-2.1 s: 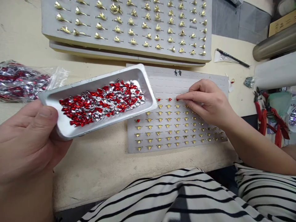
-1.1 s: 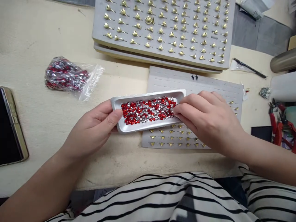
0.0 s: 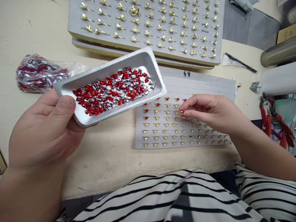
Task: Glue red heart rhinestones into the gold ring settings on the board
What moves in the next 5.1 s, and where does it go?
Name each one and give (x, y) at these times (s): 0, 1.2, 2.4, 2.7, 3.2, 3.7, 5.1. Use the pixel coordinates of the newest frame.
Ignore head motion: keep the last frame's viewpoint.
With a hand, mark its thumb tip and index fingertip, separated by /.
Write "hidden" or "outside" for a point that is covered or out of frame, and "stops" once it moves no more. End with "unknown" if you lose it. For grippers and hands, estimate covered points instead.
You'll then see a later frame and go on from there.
red heart rhinestone: (182, 112) (181, 112) (182, 116) (182, 113) (176, 106) hidden (176, 106)
left hand: (77, 97)/(79, 82) (78, 99)/(83, 86) (77, 97)/(80, 84) (76, 98)/(81, 83) (77, 97)/(78, 89) unknown
right hand: (182, 114)/(179, 112) (183, 113)/(178, 113) (181, 116)/(182, 117) (182, 115)/(180, 115) (182, 107)/(175, 108) (180, 105)/(173, 107) (186, 104)/(177, 104)

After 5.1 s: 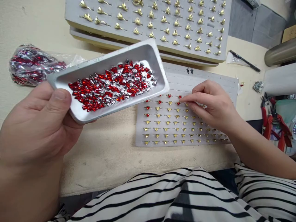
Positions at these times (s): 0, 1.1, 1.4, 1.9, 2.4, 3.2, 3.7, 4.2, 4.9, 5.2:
metal tray of red rhinestones: (110, 83) (144, 111) (143, 111) (135, 100) (111, 81) (111, 80) stops
left hand: (68, 89)/(75, 74) (112, 111)/(124, 100) (112, 110)/(124, 99) (100, 99)/(110, 94) (72, 83)/(86, 70) (71, 85)/(84, 70) (68, 85)/(82, 72) (72, 86)/(84, 69) (71, 84)/(82, 68) (70, 83)/(84, 73)
right hand: (188, 102)/(179, 101) (177, 108)/(174, 108) (179, 108)/(172, 107) (193, 103)/(190, 104) (185, 108)/(182, 105) (179, 113)/(175, 106) (179, 112)/(175, 110) (179, 115)/(177, 113) (184, 111)/(184, 112) (184, 106)/(183, 109)

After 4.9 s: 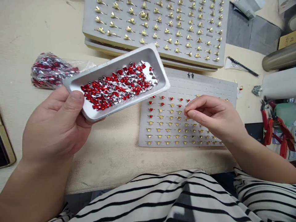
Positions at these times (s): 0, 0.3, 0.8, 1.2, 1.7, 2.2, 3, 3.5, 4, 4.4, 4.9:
red heart rhinestone: hidden hidden hidden (185, 112) (180, 111) (181, 109) (182, 110) (181, 109) (172, 106) stops
left hand: (86, 88)/(95, 74) (86, 86)/(97, 78) (86, 88)/(95, 78) (87, 86)/(97, 79) (84, 87)/(93, 76) (83, 91)/(91, 78) (84, 90)/(95, 77) (84, 90)/(93, 77) (84, 88)/(93, 76) (85, 90)/(90, 76) (81, 91)/(87, 71)
right hand: (185, 113)/(185, 113) (186, 108)/(185, 111) (187, 111)/(183, 106) (185, 115)/(182, 110) (184, 112)/(177, 111) (181, 110)/(180, 108) (181, 110)/(182, 108) (182, 108)/(181, 108) (178, 106)/(172, 106) (176, 105)/(170, 104) (179, 105)/(171, 102)

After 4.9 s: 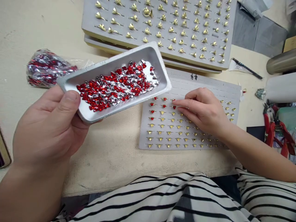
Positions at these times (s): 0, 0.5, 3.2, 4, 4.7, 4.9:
metal tray of red rhinestones: (116, 83) (115, 82) (128, 105) (214, 139) (201, 138) (202, 146)
left hand: (80, 91)/(86, 70) (79, 91)/(84, 77) (99, 98)/(103, 102) (198, 136)/(192, 136) (180, 136)/(180, 133) (181, 141)/(183, 134)
right hand: (181, 107)/(173, 104) (182, 113)/(174, 112) (200, 149)/(211, 143) (243, 136)/(240, 134) (273, 121)/(267, 122) (262, 102)/(264, 103)

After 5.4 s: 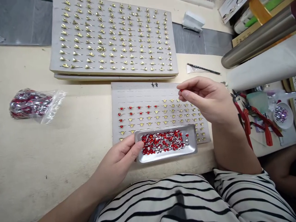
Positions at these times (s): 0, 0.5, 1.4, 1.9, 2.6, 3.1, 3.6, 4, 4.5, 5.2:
metal tray of red rhinestones: (166, 143) (165, 142) (164, 141) (165, 141) (163, 144) (164, 144) (166, 149) stops
red heart rhinestone: (181, 91) (176, 95) (174, 96) (149, 98) (141, 98) (148, 98) (155, 98) (160, 97) (159, 98) (162, 96)
left hand: (143, 140)/(150, 141) (144, 139)/(147, 147) (144, 138)/(144, 148) (143, 139)/(141, 150) (146, 139)/(151, 146) (146, 141)/(151, 149) (148, 145)/(150, 155) (148, 144)/(150, 156) (149, 144)/(145, 158) (148, 144)/(144, 158)
right hand: (181, 93)/(178, 89) (175, 98)/(176, 94) (174, 95)/(174, 94) (171, 98)/(170, 96) (144, 97)/(141, 99) (150, 97)/(148, 99) (159, 96)/(157, 99) (164, 93)/(161, 96) (160, 96)/(161, 98) (162, 97)/(161, 95)

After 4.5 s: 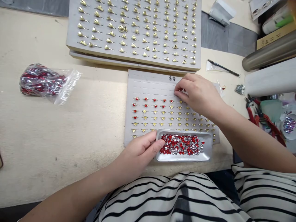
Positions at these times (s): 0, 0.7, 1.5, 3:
red heart rhinestone: (175, 93) (182, 91) (183, 96) (182, 97)
right hand: (177, 91)/(176, 93) (182, 92)/(180, 90) (186, 97)/(180, 98) (183, 97)/(183, 97)

